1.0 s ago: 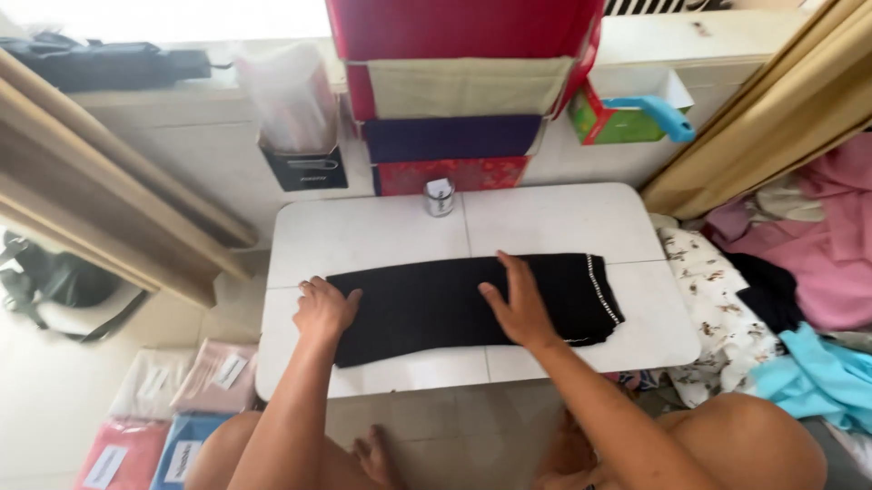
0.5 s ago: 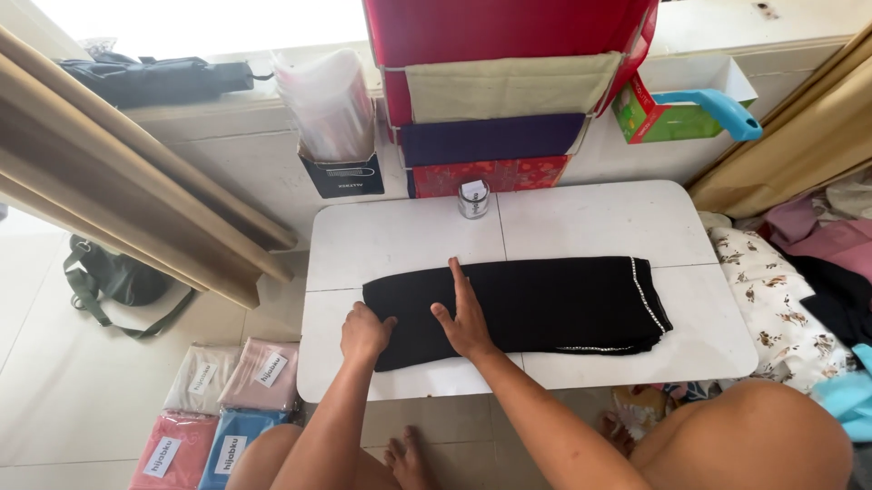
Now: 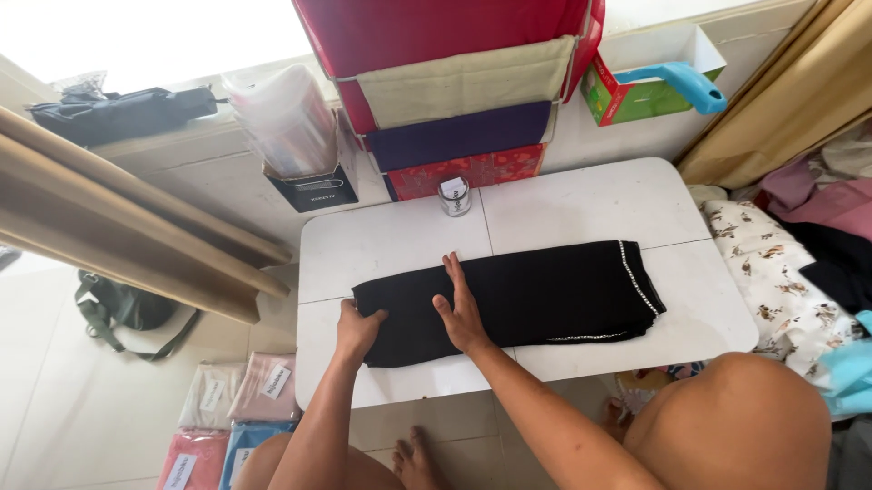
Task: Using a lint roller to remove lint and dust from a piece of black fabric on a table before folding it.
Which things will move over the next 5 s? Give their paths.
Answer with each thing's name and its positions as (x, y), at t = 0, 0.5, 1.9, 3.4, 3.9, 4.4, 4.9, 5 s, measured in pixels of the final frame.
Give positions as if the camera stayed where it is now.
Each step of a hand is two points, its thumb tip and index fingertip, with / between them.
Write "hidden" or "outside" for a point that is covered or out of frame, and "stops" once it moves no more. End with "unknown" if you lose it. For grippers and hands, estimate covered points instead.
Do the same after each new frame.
black fabric with white trim: (507, 299) (516, 300) (558, 296) (561, 299) (549, 297) stops
blue lint roller: (674, 80) (674, 80) (674, 80) (674, 80) (674, 80) (666, 67) (510, 283) (501, 260)
left hand: (384, 314)/(360, 306) (374, 301)/(355, 271) (471, 315)/(462, 307) (502, 325)/(475, 280) (469, 340)/(466, 279) (447, 327)/(441, 283) (455, 342)/(448, 280) (451, 343)/(445, 286)
right hand: (434, 295)/(453, 254) (447, 292)/(459, 255) (510, 261)/(514, 264) (487, 300)/(504, 260) (624, 116)/(686, 61) (687, 115)/(703, 67) (522, 317)/(525, 289) (514, 290)/(519, 263)

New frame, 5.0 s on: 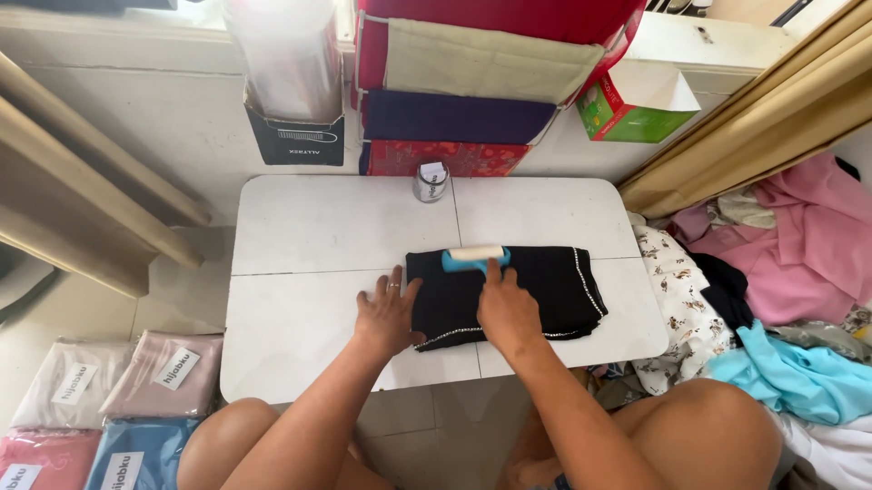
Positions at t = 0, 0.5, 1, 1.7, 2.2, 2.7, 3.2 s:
blue lint roller: (478, 260) (479, 276) (465, 310) (447, 336) (451, 338) (487, 299) (504, 319)
left hand: (420, 339)/(417, 280) (420, 344)/(414, 281) (387, 312)/(398, 262) (365, 301)/(377, 253) (393, 294)/(418, 278) (423, 343)/(427, 301) (434, 329)/(428, 296)
right hand: (492, 290)/(495, 264) (495, 306)/(498, 281) (487, 338)/(487, 307) (462, 378)/(468, 342) (465, 381)/(473, 347) (498, 339)/(500, 311) (546, 336)/(525, 313)

